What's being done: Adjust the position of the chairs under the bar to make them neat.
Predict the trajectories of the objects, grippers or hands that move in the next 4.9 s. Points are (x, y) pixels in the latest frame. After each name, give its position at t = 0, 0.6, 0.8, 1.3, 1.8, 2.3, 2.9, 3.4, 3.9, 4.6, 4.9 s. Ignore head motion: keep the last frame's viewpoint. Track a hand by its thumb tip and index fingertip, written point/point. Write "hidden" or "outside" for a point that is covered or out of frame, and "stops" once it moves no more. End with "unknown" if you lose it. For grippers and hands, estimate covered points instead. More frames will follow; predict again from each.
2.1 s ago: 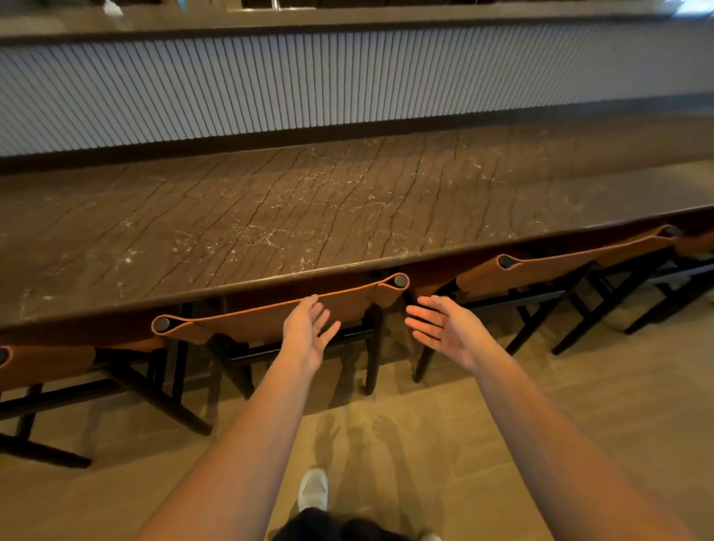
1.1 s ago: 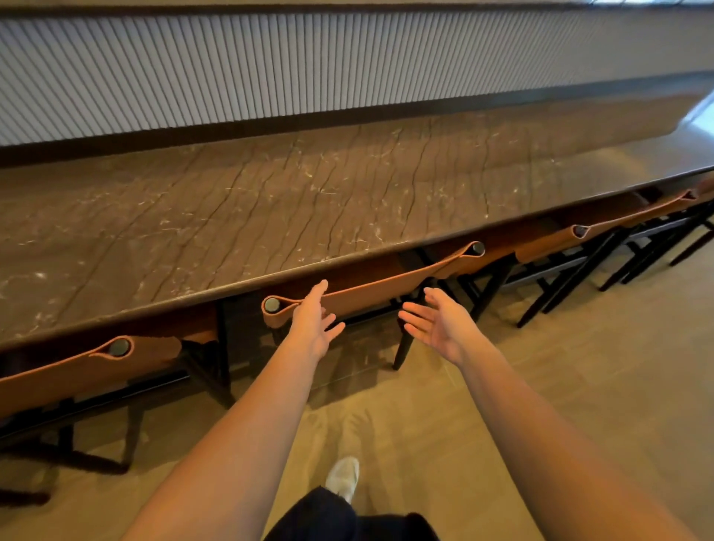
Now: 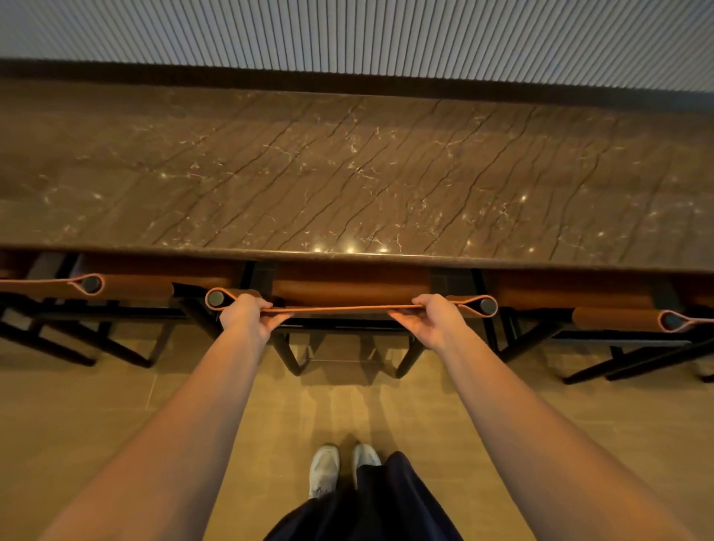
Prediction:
tan leather chair with black frame: (351, 305) (343, 294) (343, 293) (332, 293) stops
tan leather chair with black frame: (630, 319) (630, 319) (630, 319) (630, 319) (630, 319) (630, 319) (630, 319) outside (647, 316) (619, 309) (620, 313)
left hand: (273, 308)/(265, 296) (260, 286)/(259, 281) (260, 279)/(260, 279) (340, 286)/(337, 286) (518, 332)/(516, 319) outside/(713, 375) outside/(683, 313) (700, 323)/(673, 311) (640, 321)/(619, 310) (611, 307)/(590, 295) (618, 309)/(603, 299)
right hand: (411, 305)/(411, 295) (398, 286)/(399, 281) (398, 281)/(397, 284) (448, 306)/(431, 298) outside outside outside outside outside outside outside

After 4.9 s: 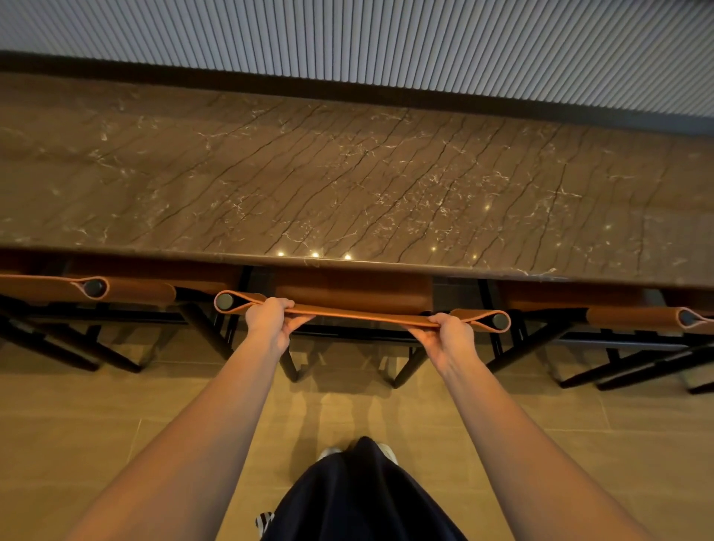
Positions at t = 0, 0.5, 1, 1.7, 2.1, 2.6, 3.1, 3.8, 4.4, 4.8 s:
tan leather chair with black frame: (360, 312) (369, 301) (356, 299) stops
tan leather chair with black frame: (647, 318) (647, 318) (647, 318) (647, 318) (647, 318) (647, 318) outside (652, 317) (627, 316) (594, 312)
left hand: (293, 305)/(285, 294) (304, 292)/(293, 282) (338, 285)/(331, 285) (666, 408)/(655, 396) outside/(685, 348) outside/(673, 314) (691, 322)/(673, 309) (640, 316)/(612, 305) (646, 310)/(634, 304) outside/(698, 305)
right hand: (427, 321)/(430, 309) (437, 300)/(438, 294) (477, 307)/(460, 308) outside outside outside outside outside outside outside

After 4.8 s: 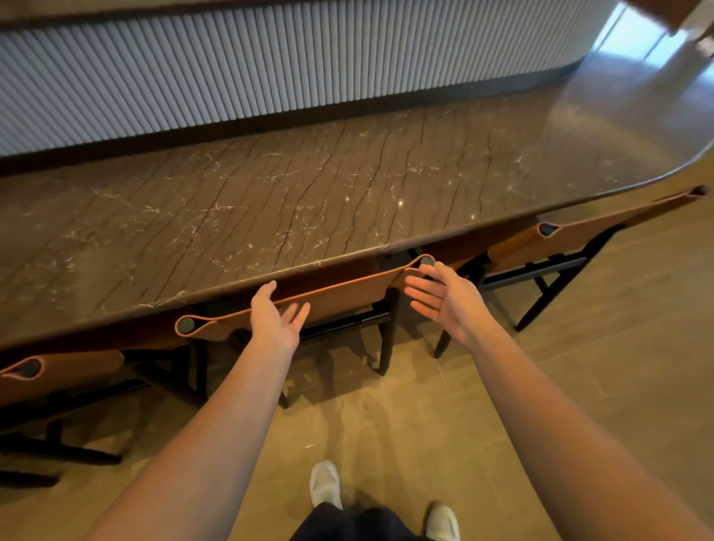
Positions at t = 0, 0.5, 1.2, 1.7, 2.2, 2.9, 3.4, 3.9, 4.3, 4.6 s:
tan leather chair with black frame: (597, 226) (597, 226) (597, 226) (585, 226) (574, 235) (549, 240) (535, 243) stops
left hand: (282, 282)/(273, 291) (503, 282)/(503, 282) (588, 219)/(554, 242) (553, 227)/(540, 228) (554, 235)/(528, 236) (532, 235)/(509, 235) (544, 214)/(533, 223) (704, 179)/(666, 189) outside outside
right hand: (435, 266)/(418, 267) (681, 319)/(645, 312) (713, 229)/(687, 233) (664, 191)/(651, 202) (648, 207)/(645, 207) (630, 205)/(622, 208) (640, 201)/(622, 212) outside outside outside

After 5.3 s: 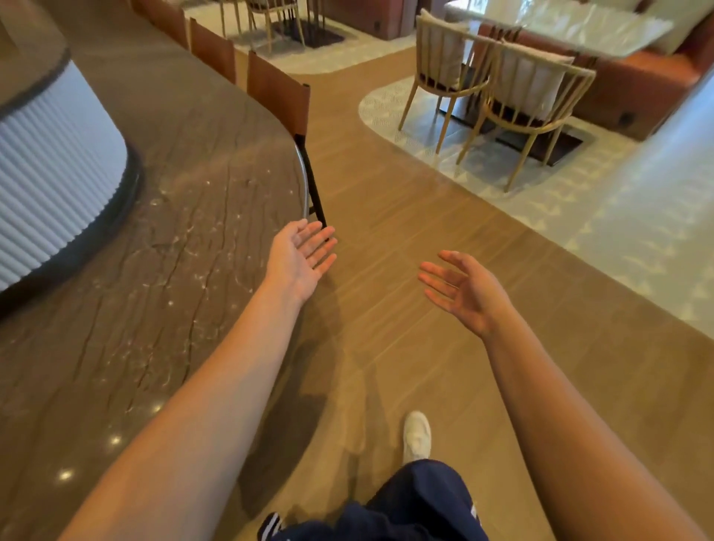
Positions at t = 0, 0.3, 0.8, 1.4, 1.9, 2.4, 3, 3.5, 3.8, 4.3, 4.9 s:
tan leather chair with black frame: (279, 97) (279, 97) (279, 97) (279, 97) (279, 97) (279, 97) (279, 97) (276, 106) (277, 112) (271, 126) (271, 141)
left hand: (308, 221)/(326, 223) (355, 141)/(367, 143) (349, 93)/(352, 102) (336, 43)/(338, 52) (331, 42)/(330, 48) (293, 52)/(292, 74) (285, 83)/(284, 93) (295, 97)/(290, 100) (297, 95)/(293, 103) (288, 100)/(284, 110) (281, 85)/(280, 93)
right hand: (448, 254)/(436, 254) (474, 160)/(461, 164) (437, 99)/(430, 103) (389, 42)/(383, 45) (361, 27)/(358, 30) (308, 32)/(306, 38) (266, 53)/(266, 62) (258, 75)/(258, 83) (259, 75)/(257, 79) (255, 79)/(253, 77) (255, 67)/(254, 77)

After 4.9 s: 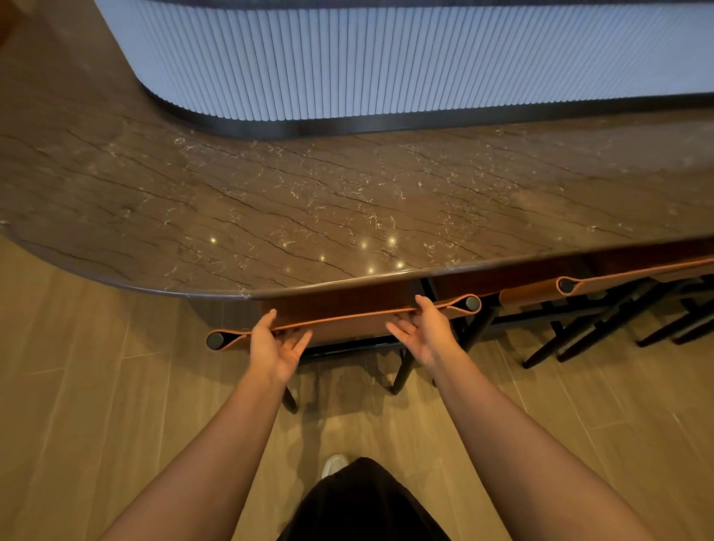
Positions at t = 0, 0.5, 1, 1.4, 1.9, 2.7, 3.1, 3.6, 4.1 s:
tan leather chair with black frame: (619, 280) (619, 280) (619, 280) (619, 280) (619, 280) (603, 281) (597, 287) stops
left hand: (282, 311)/(289, 313) (380, 324)/(379, 319) (615, 401)/(598, 392) (670, 348)/(652, 350) (631, 284)/(591, 296) (589, 278)/(594, 274) (593, 282)/(576, 280) (595, 275)/(576, 271) (597, 267)/(582, 270)
right hand: (410, 299)/(406, 300) (487, 335)/(464, 329) outside/(710, 435) outside outside/(704, 312) (680, 261)/(665, 261) (688, 276)/(675, 266) (685, 264)/(680, 258) (700, 246)/(682, 252)

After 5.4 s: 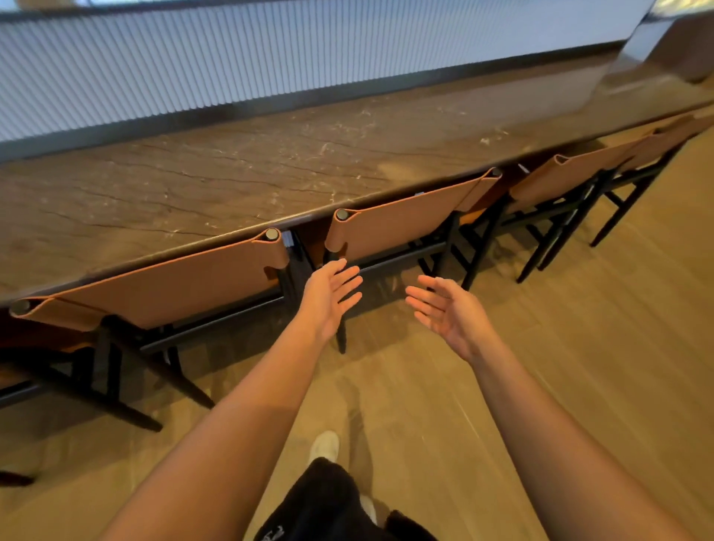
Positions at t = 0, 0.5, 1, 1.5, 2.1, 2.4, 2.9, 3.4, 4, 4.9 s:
tan leather chair with black frame: (407, 222) (407, 222) (407, 222) (405, 218) (409, 218) (409, 214) (418, 207) stops
left hand: (344, 263)/(348, 262) (384, 212)/(375, 225) (384, 197)/(374, 209) (373, 213)/(371, 217) (379, 212)/(374, 215) (379, 207)/(374, 209) (383, 203)/(385, 204) (406, 186)/(395, 197) (498, 202)/(495, 202) (659, 179)/(645, 184)
right hand: (436, 280)/(416, 279) (461, 222)/(448, 228) (451, 185)/(445, 195) (449, 194)/(444, 192) (453, 197)/(449, 194) (453, 190)/(448, 188) (457, 175)/(454, 179) (484, 168)/(467, 182) (574, 214)/(554, 217) outside

